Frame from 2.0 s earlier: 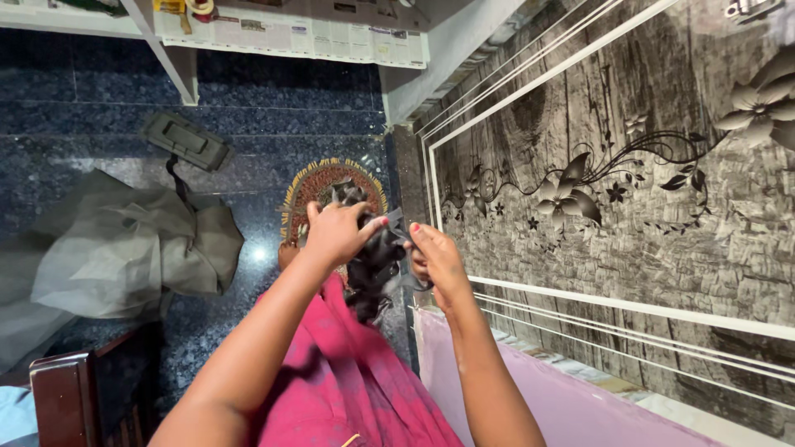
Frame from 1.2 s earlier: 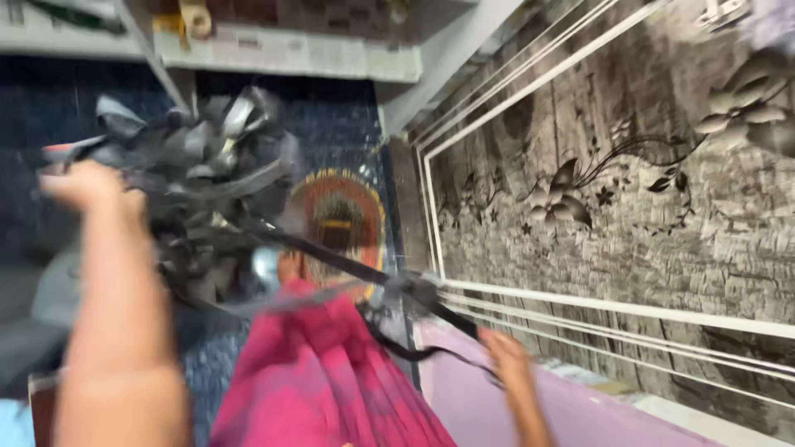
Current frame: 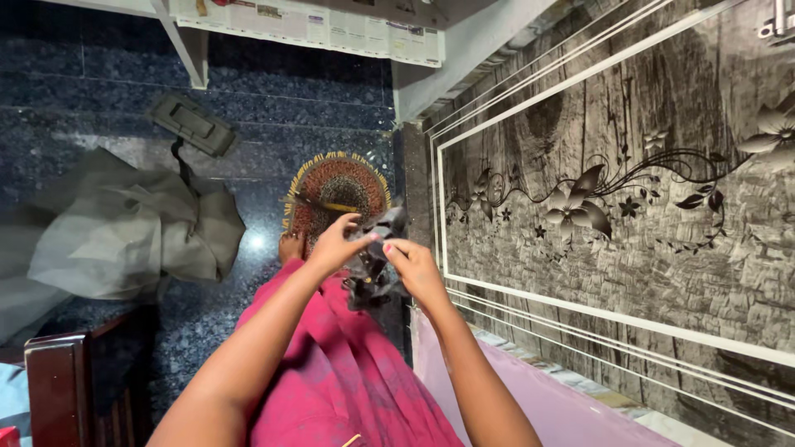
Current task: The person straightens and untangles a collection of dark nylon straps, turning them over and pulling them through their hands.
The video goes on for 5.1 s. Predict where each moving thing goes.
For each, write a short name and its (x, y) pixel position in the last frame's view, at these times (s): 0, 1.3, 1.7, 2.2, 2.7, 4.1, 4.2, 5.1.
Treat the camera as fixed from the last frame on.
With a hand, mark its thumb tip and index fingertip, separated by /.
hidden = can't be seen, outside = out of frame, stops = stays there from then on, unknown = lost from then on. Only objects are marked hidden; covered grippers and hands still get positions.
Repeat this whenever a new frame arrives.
tangled bundle of dark nylon straps: (375, 261) (376, 233) (362, 237) (217, 174) (196, 183) stops
long dark nylon strap: hidden hidden hidden (463, 316) (466, 287) (425, 226) (440, 228) (438, 224)
left hand: (374, 238)/(354, 216) (375, 221)/(370, 213) (346, 208)/(343, 215) (146, 117)/(151, 130) (394, 188)/(385, 183) (418, 162)/(440, 145) (410, 170)/(429, 165) (473, 232)/(489, 232)
right hand: (387, 248)/(381, 249) (386, 255)/(384, 264) (380, 255)/(379, 268) (482, 310)/(475, 322) (481, 293)/(473, 270) (433, 325)/(430, 330) (479, 323)/(473, 325) (400, 236)/(392, 236)

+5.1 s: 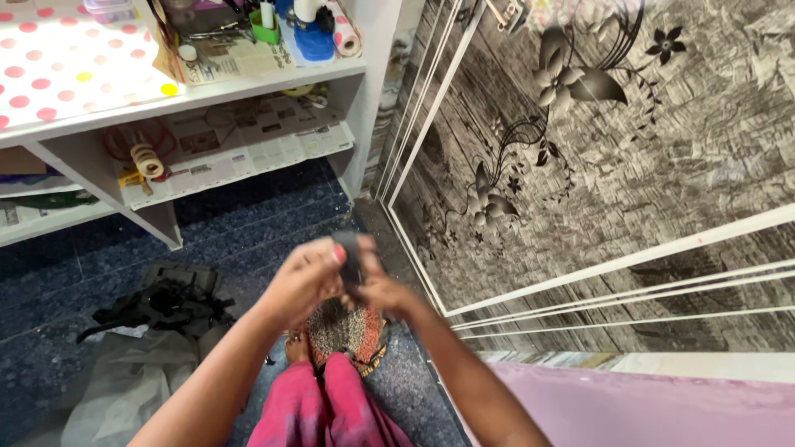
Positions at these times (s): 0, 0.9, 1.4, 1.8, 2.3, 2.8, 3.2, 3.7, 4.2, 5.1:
long dark nylon strap: (348, 261) (334, 260) (334, 298) (323, 272) (383, 304) (349, 290) (357, 311) (364, 327) (249, 294) (180, 386)
left hand: (340, 252)/(365, 248) (319, 264)/(312, 261) (338, 279)/(353, 292) (307, 242)/(331, 237) (367, 331)/(364, 339) (327, 261)/(363, 267) (361, 313)/(347, 319) (349, 301)/(380, 327) (200, 280)/(249, 264) (188, 391)/(173, 381)
right hand: (339, 285)/(337, 288) (425, 273)/(418, 283) (366, 296)/(354, 250) (332, 319)/(322, 318) (405, 288)/(400, 280) (350, 337)/(341, 350) (393, 320)/(398, 324) (362, 326)/(350, 328) (309, 376)/(310, 366) (316, 381)/(315, 366)

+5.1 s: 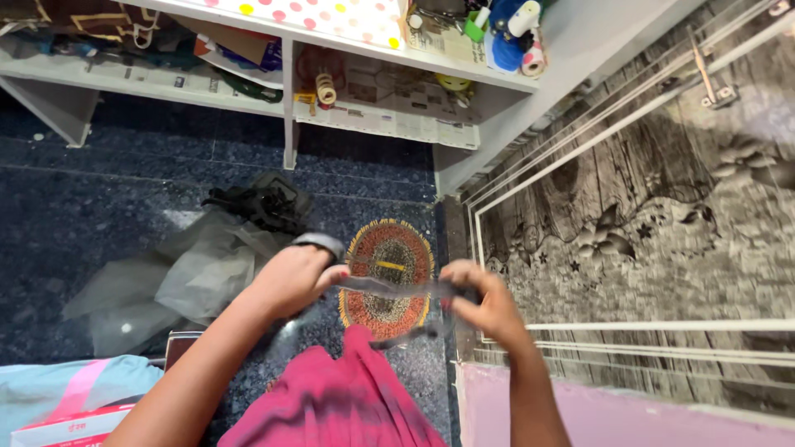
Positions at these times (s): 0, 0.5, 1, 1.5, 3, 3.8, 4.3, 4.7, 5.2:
long dark nylon strap: (342, 264) (328, 315) (247, 238) (282, 244) (332, 334) (279, 221) (332, 312) (299, 285) (327, 325)
left hand: (346, 270)/(328, 261) (302, 302)/(336, 338) (186, 215)/(250, 209) (233, 223)/(294, 222) (341, 301)/(349, 331) (272, 222)/(301, 207) (329, 332)/(319, 346) (292, 266)/(309, 292) (333, 289)/(340, 318)
right hand: (447, 301)/(452, 289) (340, 296)/(330, 281) (332, 329)/(320, 343) (322, 351)/(317, 356) (339, 318)/(338, 288) (361, 368)/(355, 381) (430, 230)/(391, 225) (429, 277)/(385, 297) (321, 313)/(330, 271)

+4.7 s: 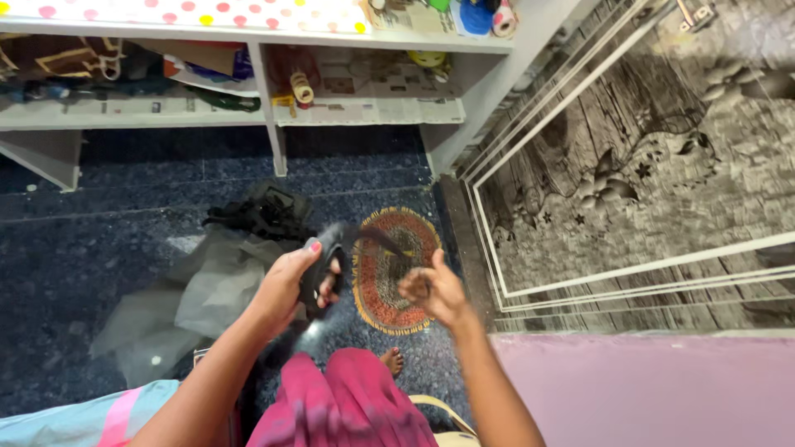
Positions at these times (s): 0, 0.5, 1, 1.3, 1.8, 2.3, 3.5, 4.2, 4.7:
long dark nylon strap: (323, 264) (354, 301) (340, 293) (307, 235) (349, 281) (346, 288) (310, 259) (345, 282) (309, 264)
left hand: (315, 247)/(333, 271) (356, 266)/(366, 293) (335, 256)/(354, 286) (290, 217)/(324, 214) (363, 309)/(343, 299) (335, 264)/(357, 283) (271, 224)/(312, 233) (324, 252)/(362, 258) (279, 233)/(305, 231)
right hand: (443, 251)/(401, 275) (347, 290)/(351, 250) (382, 266)/(370, 262) (361, 344)/(354, 342) (432, 239)/(405, 225) (378, 295)/(354, 288) (385, 303)/(380, 298) (360, 298)/(358, 287) (375, 332)/(373, 328)

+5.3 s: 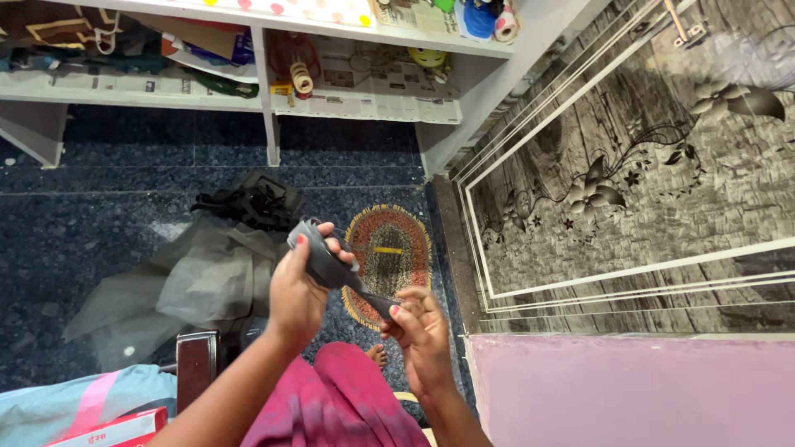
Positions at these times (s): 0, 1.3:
long dark nylon strap: (323, 258) (353, 265)
left hand: (298, 237)/(328, 230) (333, 246)/(367, 243)
right hand: (398, 310)/(400, 296) (370, 262)/(373, 236)

